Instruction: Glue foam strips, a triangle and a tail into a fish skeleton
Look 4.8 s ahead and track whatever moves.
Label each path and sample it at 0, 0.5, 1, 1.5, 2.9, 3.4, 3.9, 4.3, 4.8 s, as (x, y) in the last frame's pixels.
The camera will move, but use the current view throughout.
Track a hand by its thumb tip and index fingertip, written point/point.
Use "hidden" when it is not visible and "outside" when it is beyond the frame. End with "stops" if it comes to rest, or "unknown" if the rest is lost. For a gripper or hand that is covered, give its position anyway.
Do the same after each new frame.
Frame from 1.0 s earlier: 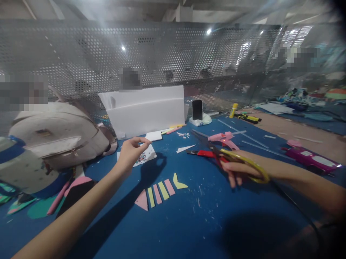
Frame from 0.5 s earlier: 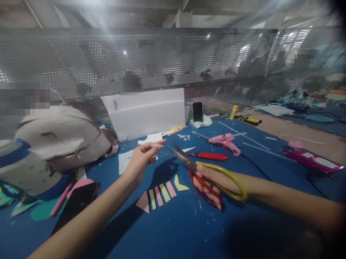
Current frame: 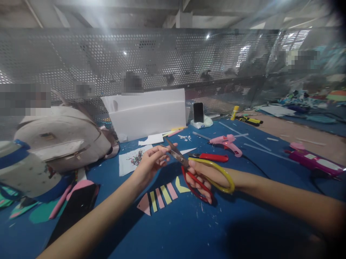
scissors with red and yellow handles: (191, 168) (191, 167) (191, 166) (191, 165) (191, 164) (190, 164) (211, 167) (210, 171) (210, 171)
left hand: (167, 149)/(169, 152) (169, 153)/(169, 157) (165, 152)/(168, 152) (162, 147)/(166, 146) (163, 149)/(165, 150) (163, 149)/(164, 149) (158, 148)/(161, 148) stops
right hand: (187, 159)/(195, 187) (186, 154)/(194, 183) (187, 153)/(195, 181) (186, 158)/(195, 180) (186, 173)/(198, 175) (184, 172)/(197, 176) (203, 173)/(218, 173) (214, 172)/(216, 171) (168, 156)/(160, 151)

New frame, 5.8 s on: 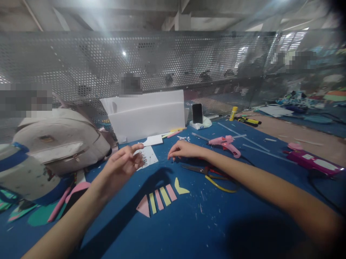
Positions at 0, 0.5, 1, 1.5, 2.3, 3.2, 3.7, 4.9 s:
left hand: (131, 154)/(130, 159) (90, 219)/(93, 223) (96, 223)/(100, 229) (99, 219)/(103, 226) (99, 224)/(104, 229) (103, 227)/(105, 233) stops
right hand: (168, 158)/(168, 158) (163, 161)/(161, 158) (159, 150)/(160, 151) (152, 107)/(152, 110) (141, 62)/(145, 64) (162, 136)/(161, 133) (168, 146)/(166, 143) (166, 146)/(165, 145)

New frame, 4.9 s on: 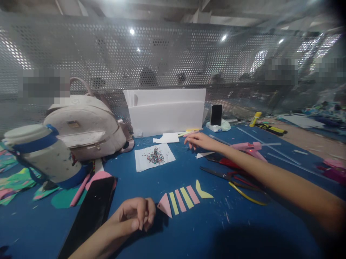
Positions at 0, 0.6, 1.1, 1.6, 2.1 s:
right hand: (186, 144)/(184, 144) (187, 149)/(190, 155) (181, 157)/(178, 153) (178, 148)/(176, 145) (186, 150)/(182, 150)

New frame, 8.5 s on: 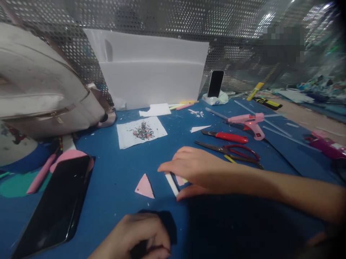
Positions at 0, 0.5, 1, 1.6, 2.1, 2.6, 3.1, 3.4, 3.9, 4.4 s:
yellow foam strip: (172, 184) (166, 187) (157, 185) (165, 184) (162, 183) (163, 184) (159, 185) stops
right hand: (177, 200)/(161, 173) (168, 185)/(147, 174) (162, 193)/(145, 173) (171, 186)/(151, 174) (169, 193)/(149, 172) (169, 195)/(149, 172) (160, 200)/(139, 173) (152, 205)/(131, 174) (151, 210)/(131, 174) (149, 213)/(127, 176)

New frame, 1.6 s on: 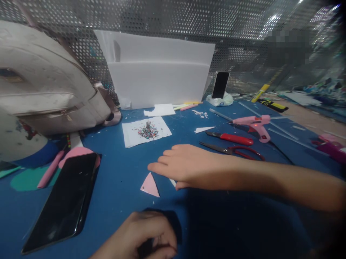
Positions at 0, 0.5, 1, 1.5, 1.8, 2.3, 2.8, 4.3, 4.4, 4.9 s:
pink foam triangle: (150, 186) (150, 186) (150, 186) (150, 186) (150, 186) (151, 189) (151, 190) (148, 195) (148, 195) (148, 191)
right hand: (177, 185)/(157, 173) (174, 192)/(155, 171) (174, 194)/(154, 171) (166, 198)/(145, 171) (158, 203)/(137, 172) (157, 208)/(137, 172) (156, 211)/(134, 174) (156, 226)/(133, 164) (155, 225)/(132, 165) (154, 218)/(133, 167)

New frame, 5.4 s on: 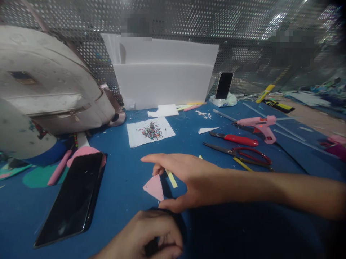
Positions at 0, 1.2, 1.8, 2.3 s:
left hand: (182, 247)/outside (184, 253)/outside (187, 252)/outside (187, 253)/outside
right hand: (160, 212)/(142, 160) (175, 194)/(157, 159) (173, 196)/(156, 157) (173, 191)/(150, 168)

